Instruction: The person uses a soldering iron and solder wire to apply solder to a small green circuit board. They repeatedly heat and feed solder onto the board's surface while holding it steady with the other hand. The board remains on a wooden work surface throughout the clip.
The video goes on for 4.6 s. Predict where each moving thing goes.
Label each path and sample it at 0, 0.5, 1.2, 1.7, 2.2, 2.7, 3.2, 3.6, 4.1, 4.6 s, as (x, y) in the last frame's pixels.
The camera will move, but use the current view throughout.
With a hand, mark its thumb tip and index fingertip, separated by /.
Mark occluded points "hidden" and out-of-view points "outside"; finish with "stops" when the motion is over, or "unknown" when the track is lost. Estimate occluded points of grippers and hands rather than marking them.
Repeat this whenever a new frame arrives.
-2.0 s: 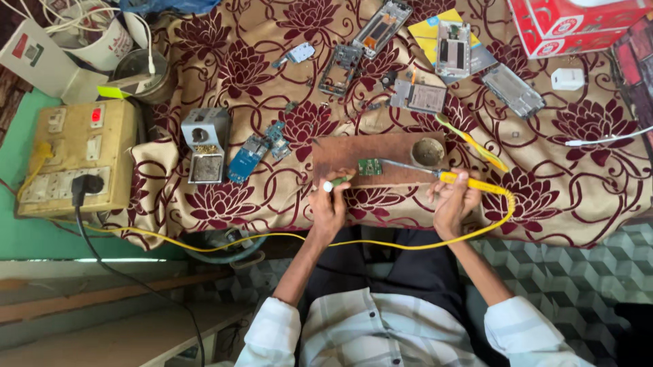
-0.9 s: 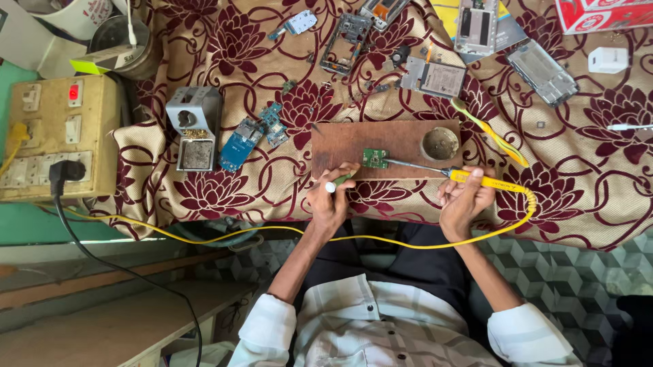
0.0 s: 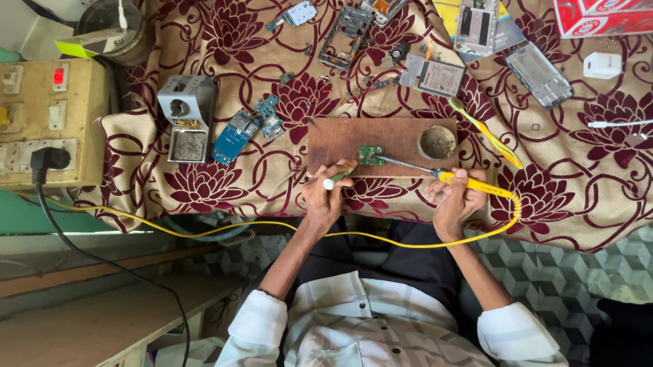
yellow soldering iron: (447, 177) (446, 180) (437, 154) (431, 139) (446, 166) (449, 170) (447, 174) (449, 171) (445, 172) (450, 170)
right hand: (461, 171)/(455, 172) (457, 172)/(455, 178) (422, 147)/(431, 157) (417, 130)/(429, 145) (464, 150)/(459, 159) (470, 169)/(458, 169) (468, 170)/(457, 171) (470, 166)/(459, 170) (466, 163)/(459, 170) (473, 162)/(464, 168)

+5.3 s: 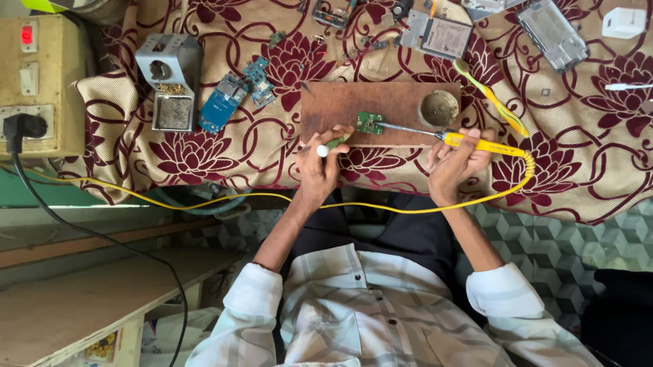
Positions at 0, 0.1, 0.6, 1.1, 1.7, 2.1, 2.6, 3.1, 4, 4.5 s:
yellow soldering iron: (454, 140) (453, 142) (453, 144) (495, 135) (512, 135) (502, 145) (504, 142) (500, 138) (494, 142) (468, 146)
green screwdriver with white cap: (334, 144) (335, 146) (336, 147) (324, 140) (294, 114) (328, 114) (348, 129) (332, 93) (333, 100) (333, 114)
small green circuit board: (369, 122) (370, 125) (369, 126) (352, 130) (421, 185) (421, 185) (386, 165) (372, 133) (368, 121) (378, 125)
left hand: (336, 144)/(338, 138) (336, 143)/(338, 136) (337, 145)/(340, 135) (328, 137)/(334, 132) (302, 117)/(307, 106) (335, 119)/(338, 110) (349, 133)/(359, 126) (334, 98)/(336, 91) (332, 108)/(338, 99) (339, 112)/(344, 106)
right hand: (476, 134)/(466, 140) (474, 134)/(466, 139) (468, 134)/(465, 140) (530, 138)/(508, 131) (543, 143)/(521, 132) (530, 157)/(513, 143) (540, 153)/(512, 135) (537, 144)/(509, 132) (531, 151)/(504, 142) (497, 153)/(471, 141)

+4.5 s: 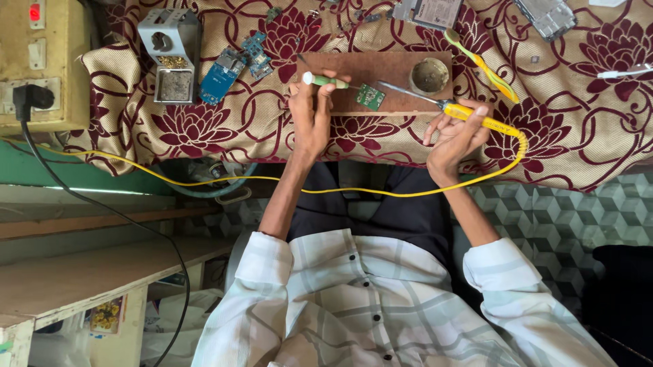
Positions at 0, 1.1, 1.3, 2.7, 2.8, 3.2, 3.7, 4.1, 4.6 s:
yellow soldering iron: (456, 111) (457, 115) (451, 114) (447, 119) (446, 119) (443, 115) (423, 88) (415, 66) (416, 68)
green screwdriver with white cap: (323, 81) (330, 87) (332, 93) (336, 100) stops
left hand: (329, 79)/(334, 73) (330, 89)/(339, 88) (331, 94)/(343, 91) (334, 101)/(341, 92) stops
right hand: (483, 115)/(459, 107) (487, 114)/(464, 108) (480, 114)/(459, 110) (467, 110)/(456, 116) (465, 111)/(454, 117) (462, 107)/(454, 115) (435, 76)/(435, 92) (424, 46)/(431, 70) (425, 47)/(437, 71)

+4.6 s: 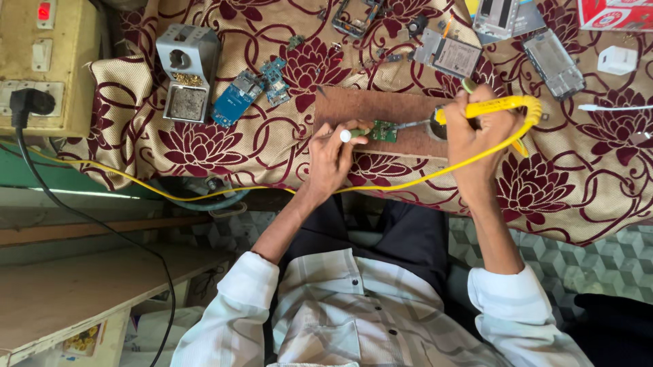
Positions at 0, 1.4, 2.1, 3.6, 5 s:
yellow soldering iron: (447, 115) (449, 145) (468, 164) (445, 172) (442, 144)
right hand: (458, 96)/(468, 121) (473, 128)/(469, 152) (497, 161)/(476, 158) (458, 166)/(455, 172) (456, 133)/(458, 152)

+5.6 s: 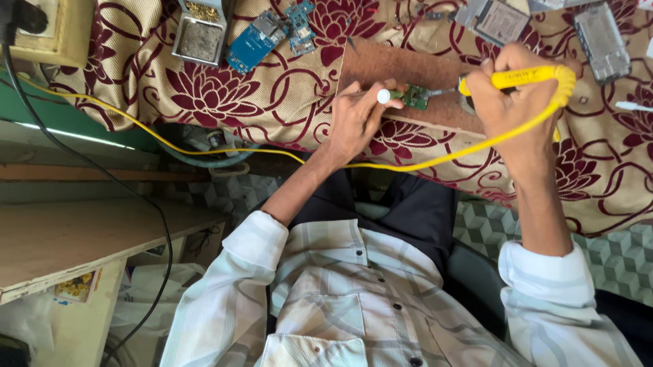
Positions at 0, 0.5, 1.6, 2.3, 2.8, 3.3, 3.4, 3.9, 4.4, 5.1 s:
yellow soldering iron: (472, 86) (475, 75) (481, 89) (521, 144) (552, 154) (525, 144) (528, 141) (540, 143) (492, 135) (486, 138)
right hand: (479, 73)/(498, 97) (478, 56)/(499, 84) (488, 65)/(499, 96) (527, 147)/(538, 144) (568, 158)/(569, 158) (540, 143)/(541, 146) (543, 141)/(544, 144) (555, 153)/(558, 144) (516, 137)/(499, 138) (506, 137)/(494, 139)

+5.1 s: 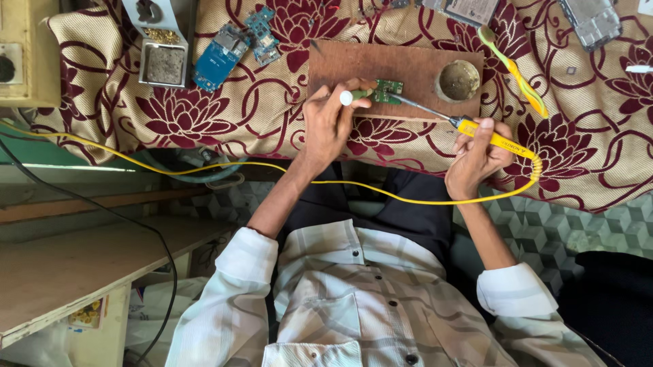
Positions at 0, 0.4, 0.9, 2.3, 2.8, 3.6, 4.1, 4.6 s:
yellow soldering iron: (468, 127) (464, 128) (456, 128) (489, 77) (503, 84) (483, 82) (489, 79) (480, 79)
green screwdriver with white cap: (358, 95) (358, 93) (360, 96) (381, 89) (375, 88) (369, 87) (370, 88) (372, 100)
left hand: (355, 96)/(361, 85) (354, 96)/(360, 83) (354, 99)/(360, 85) (378, 89)/(385, 86) (376, 92)/(386, 87) (369, 93)/(377, 91) (375, 92)/(381, 85) (352, 109)/(391, 88)
right hand: (488, 125)/(477, 127) (482, 125)/(478, 133) (471, 119)/(475, 134) (468, 69)/(484, 90) (476, 75)/(491, 95) (461, 73)/(476, 93) (464, 77)/(476, 86) (460, 75)/(470, 84)

